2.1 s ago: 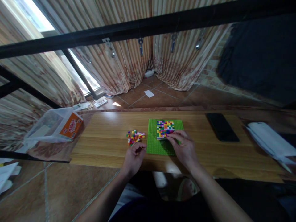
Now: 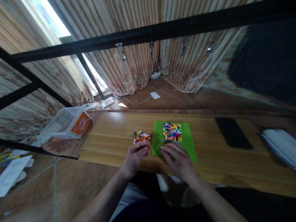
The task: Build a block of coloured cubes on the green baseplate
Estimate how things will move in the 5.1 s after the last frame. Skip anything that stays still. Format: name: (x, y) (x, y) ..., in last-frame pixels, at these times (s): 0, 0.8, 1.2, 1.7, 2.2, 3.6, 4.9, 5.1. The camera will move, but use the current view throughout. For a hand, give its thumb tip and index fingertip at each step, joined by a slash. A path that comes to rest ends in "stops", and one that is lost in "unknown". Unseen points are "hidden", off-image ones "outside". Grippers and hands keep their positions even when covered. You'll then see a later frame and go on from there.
small red cube: (148, 150) (161, 149) (178, 134) (176, 136) (175, 137) hidden hidden hidden
left hand: (149, 148)/(149, 144) (161, 149)/(160, 147) (160, 150)/(158, 148) (150, 147)/(147, 145) (144, 145)/(143, 143) (170, 142)/(173, 142) (173, 139)/(176, 137) (173, 139)/(176, 138)
right hand: (164, 152)/(160, 148) (164, 154)/(158, 150) (179, 138)/(176, 136) (176, 137)/(176, 137) (176, 136)/(178, 133) (185, 132)/(183, 131) (177, 136)/(180, 131) (177, 136)/(180, 130)

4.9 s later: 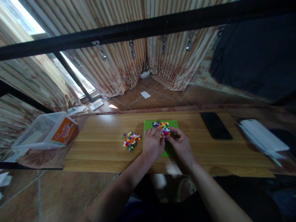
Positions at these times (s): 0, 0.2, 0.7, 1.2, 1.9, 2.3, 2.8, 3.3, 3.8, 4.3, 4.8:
small orange cube: hidden hidden hidden hidden hidden (150, 153) (152, 147) (170, 133) (166, 136) (167, 136) hidden
left hand: (162, 138)/(164, 136) (162, 138)/(165, 136) (161, 140)/(163, 134) (122, 152)/(124, 147) (126, 148)/(128, 148) (148, 154)/(149, 155) (153, 150)/(152, 151) (151, 152)/(151, 154) (149, 155)/(150, 156) stops
right hand: (165, 135)/(168, 129) (165, 135)/(168, 129) (165, 134)/(168, 129) (173, 132)/(172, 130) (169, 135)/(167, 134) (151, 153)/(147, 152) (155, 149)/(151, 150) (171, 134)/(167, 135) (167, 135)/(165, 137) (169, 137)/(165, 137) (170, 140)/(166, 136)

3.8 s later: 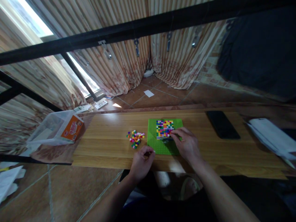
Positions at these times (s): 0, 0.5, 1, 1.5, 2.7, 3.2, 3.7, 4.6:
small pink cube: hidden hidden hidden (157, 148) (172, 134) (172, 134) hidden hidden
left hand: (153, 153)/(154, 154) (153, 153)/(155, 154) (153, 152)/(155, 153) (158, 151)/(158, 150) (144, 149)/(145, 149) (139, 148)/(139, 148) (135, 146)/(136, 144) (140, 143)/(143, 139)
right hand: (172, 133)/(170, 135) (173, 135)/(169, 136) (174, 138)/(170, 134) (159, 150)/(156, 150) (173, 134)/(172, 134) (174, 136)/(171, 135) (175, 139)/(170, 134) (175, 136)/(171, 134)

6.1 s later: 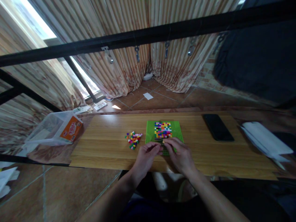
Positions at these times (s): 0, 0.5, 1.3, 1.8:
small yellow cube: (163, 142) (172, 135) (170, 137) (170, 137)
left hand: (162, 146)/(162, 147) (152, 147)/(151, 148) (145, 143)/(144, 143) (141, 136)/(142, 136)
right hand: (167, 143)/(162, 143) (174, 136)/(170, 136) (173, 133)/(172, 132) (171, 134)/(170, 131)

